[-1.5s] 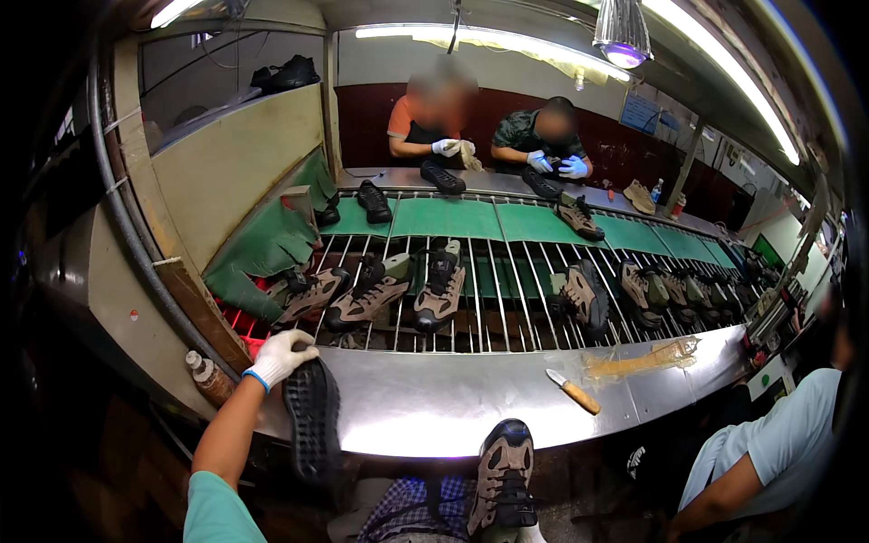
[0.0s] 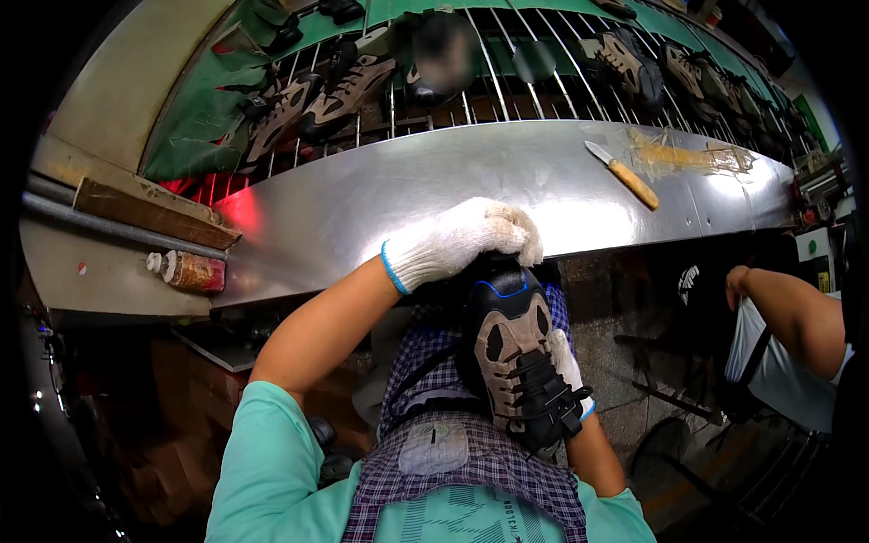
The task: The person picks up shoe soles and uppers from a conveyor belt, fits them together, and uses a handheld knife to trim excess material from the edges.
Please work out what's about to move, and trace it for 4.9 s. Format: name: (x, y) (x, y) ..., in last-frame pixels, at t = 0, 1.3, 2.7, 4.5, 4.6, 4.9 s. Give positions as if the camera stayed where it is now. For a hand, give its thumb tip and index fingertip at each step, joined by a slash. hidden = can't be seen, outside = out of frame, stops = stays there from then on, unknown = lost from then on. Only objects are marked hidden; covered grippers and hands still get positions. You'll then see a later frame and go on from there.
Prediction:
black rubber shoe sole: (462, 305) (470, 324) (483, 320) (511, 308) (513, 312) (521, 325)
tan and black shoe upper on a last: (523, 360) (524, 367) (530, 365) (534, 366) (535, 370) (542, 379)
left hand: (526, 243)/(519, 261) (537, 278)/(525, 282) (466, 299)/(533, 263) (496, 301)/(543, 253) (497, 309)/(546, 257) (498, 339)/(550, 272)
right hand: (549, 329)/(512, 326) (549, 329)/(513, 322) (563, 341)/(528, 324) (586, 345)/(549, 328) stops

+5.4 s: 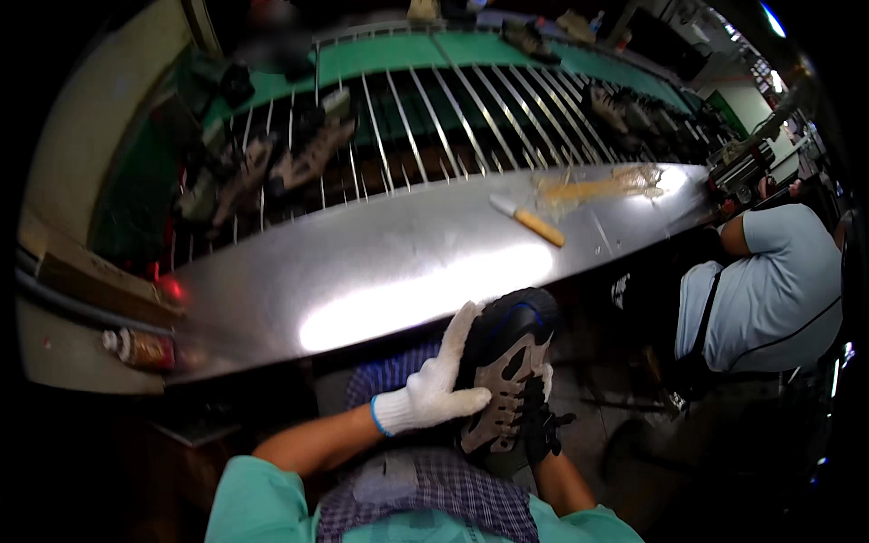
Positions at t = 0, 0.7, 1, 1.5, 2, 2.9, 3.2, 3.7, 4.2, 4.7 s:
black rubber shoe sole: (471, 356) (422, 365) (431, 378) (437, 380) (433, 403) (415, 374) (442, 418) (445, 459) (387, 357) (431, 371)
tan and black shoe upper on a last: (508, 383) (385, 405) (382, 396) (382, 400) (375, 409) (372, 405) (377, 418) (371, 440) (358, 429) (387, 376)
left hand: (491, 402)/(468, 302) (363, 369)/(369, 309) (365, 361)/(367, 306) (379, 320)/(378, 305) (373, 294)/(360, 308) (340, 283)/(353, 285) (332, 296)/(345, 284) (342, 321)/(347, 298) (320, 338)/(357, 344) (384, 417)/(372, 344)
right hand: (532, 355)/(493, 350) (432, 384)/(424, 339) (377, 310)/(369, 289) (431, 388)/(422, 320) (396, 328)/(379, 309) (389, 396)/(389, 327) (368, 381)/(360, 314) (373, 419)/(357, 340) (354, 450)/(358, 309) (448, 367)/(432, 357)

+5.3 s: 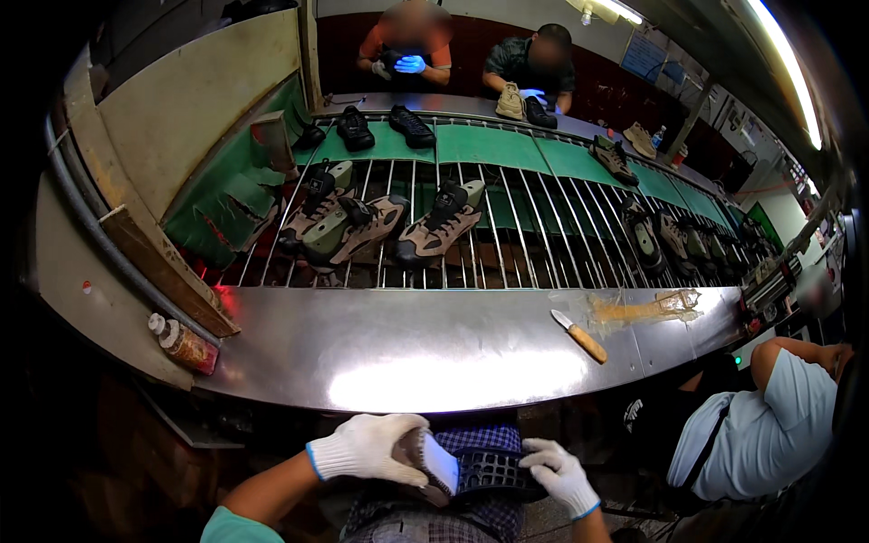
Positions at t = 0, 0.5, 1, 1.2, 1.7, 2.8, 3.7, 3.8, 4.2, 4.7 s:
black rubber shoe sole: (489, 471) (496, 483) (466, 505) (472, 497) (490, 488) (486, 484) (453, 521) (450, 524) (526, 333) (545, 355)
tan and black shoe upper on a last: (426, 462) (473, 445) (464, 440) (467, 437) (477, 444) (473, 448) (444, 486) (440, 488) (484, 365) (518, 384)
left hand: (426, 481)/(418, 425) (515, 401)/(511, 411) (461, 520)/(451, 483) (471, 511)/(453, 476) (475, 503)/(463, 474) (443, 486)/(424, 426) (446, 442)/(444, 461) (442, 437)/(445, 459) (491, 422)/(458, 347) (519, 447)/(527, 406)
right hand: (531, 470)/(521, 465) (544, 490)/(502, 458) (466, 534)/(486, 482) (475, 519)/(496, 469) (485, 525)/(509, 457) (491, 527)/(529, 439) (457, 540)/(463, 451) outside/(454, 458) (569, 401)/(574, 320) (591, 402)/(603, 362)

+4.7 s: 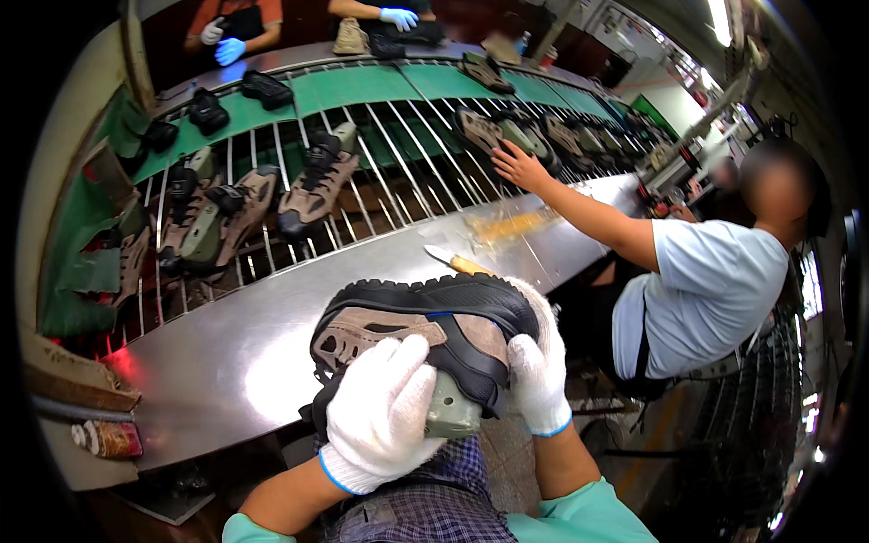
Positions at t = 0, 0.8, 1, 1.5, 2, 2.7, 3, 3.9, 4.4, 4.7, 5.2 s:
black rubber shoe sole: (434, 299) (302, 310) (260, 319) (232, 325) (240, 341) (233, 345) (262, 318) (257, 313) (261, 319) (244, 335) (258, 314)
tan and black shoe upper on a last: (414, 342) (300, 355) (265, 362) (280, 370) (303, 388) (294, 385) (268, 374) (274, 346) (273, 378) (257, 383) (272, 371)
wooden-handled knife: (459, 262) (459, 262) (459, 262) (472, 274) (366, 344) (346, 339) (395, 353) (252, 389) (304, 333) (266, 356) (318, 342)
left hand: (446, 410)/(431, 368) (349, 409)/(349, 391) (355, 419)/(349, 389) (335, 364)/(337, 285) (342, 348)/(338, 273) (327, 336)/(312, 272) (263, 362)/(244, 275) (262, 391)/(235, 323) (265, 377)/(253, 316) (221, 345)/(227, 326) (260, 351)/(240, 303)
right hand: (508, 338)/(510, 284) (391, 323)/(385, 292) (353, 304)/(352, 279) (465, 282)/(471, 267) (374, 336)/(370, 346) (356, 346)/(353, 321) (397, 362)/(404, 344) (264, 388)/(291, 378) (312, 342)/(330, 326) (281, 364)/(294, 344) (324, 354)/(345, 344)

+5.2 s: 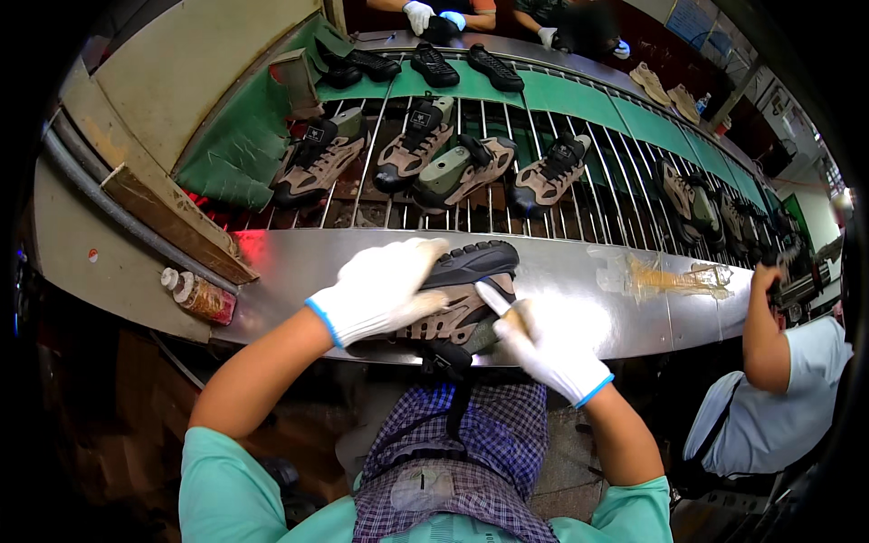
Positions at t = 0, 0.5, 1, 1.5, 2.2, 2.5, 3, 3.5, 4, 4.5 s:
black rubber shoe sole: (455, 263) (479, 267) (429, 263) (476, 265) (474, 272) (474, 275) (458, 269) (402, 249) (350, 215) (322, 239)
tan and black shoe upper on a last: (441, 319) (438, 335) (417, 316) (424, 327) (415, 334) (413, 337) (399, 331) (384, 312) (401, 254) (383, 258)
wooden-handled knife: (506, 312) (519, 320) (530, 348) (547, 334) (550, 310) (537, 308) (534, 325) (509, 354) (466, 280) (499, 147)
left hand: (441, 297)/(438, 246) (475, 313)/(474, 253) (427, 303)/(416, 249) (469, 324)/(490, 239) (472, 323)/(493, 250) (471, 320)/(492, 256) (462, 319)/(484, 249) (411, 281)/(420, 237) (337, 210)/(372, 136) (318, 210)/(326, 148)
right hand: (501, 325)/(517, 325) (509, 317)/(497, 329) (500, 352)/(495, 342) (507, 331)/(501, 337) (513, 312)/(500, 331) (501, 310)/(494, 338) (489, 323)/(488, 325) (444, 339)/(450, 330) (440, 261)/(469, 216) (418, 227)/(445, 205)

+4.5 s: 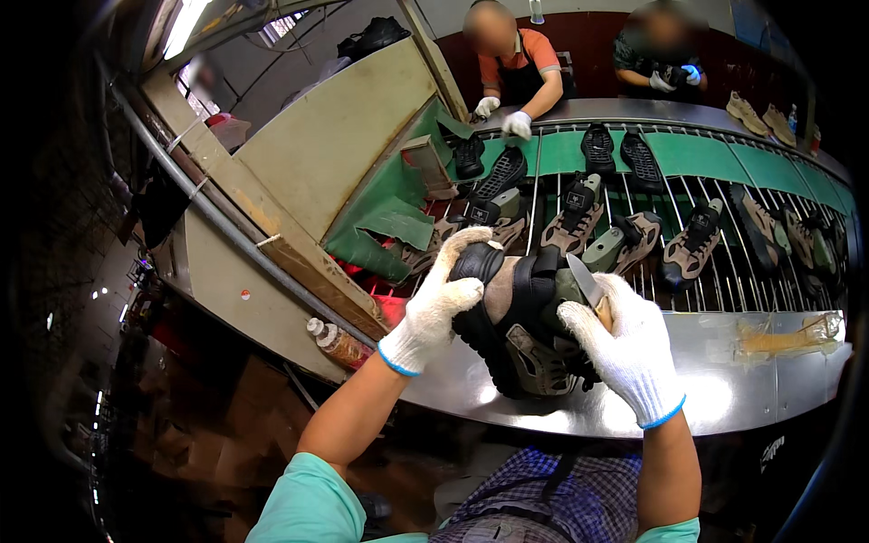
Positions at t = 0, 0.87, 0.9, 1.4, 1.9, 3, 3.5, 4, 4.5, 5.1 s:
black rubber shoe sole: (478, 312) (476, 340) (476, 342) (509, 375) (582, 358) (546, 361) (666, 229) (744, 266) stops
tan and black shoe upper on a last: (532, 333) (494, 390) (495, 391) (513, 417) (570, 399) (538, 397) (678, 286) (760, 260) stops
wooden-handled knife: (596, 296) (489, 470) (487, 471) (474, 455) (583, 389) (667, 357) (660, 379) stops
left hand: (477, 291)/(482, 233) (437, 354)/(443, 306) (437, 358)/(440, 310) (445, 394)/(439, 371) (543, 406)/(542, 340) (471, 427)/(446, 389) (581, 470)/(605, 380) (500, 375)/(492, 354) stops
right hand: (563, 310)/(587, 288) (493, 480)/(500, 415) (491, 483)/(497, 418) (478, 467)/(482, 448) (599, 417)/(618, 390) (653, 388)/(674, 347) (650, 348)/(639, 325) (696, 361)/(690, 364) (556, 391)/(562, 388) (561, 393)/(565, 380)

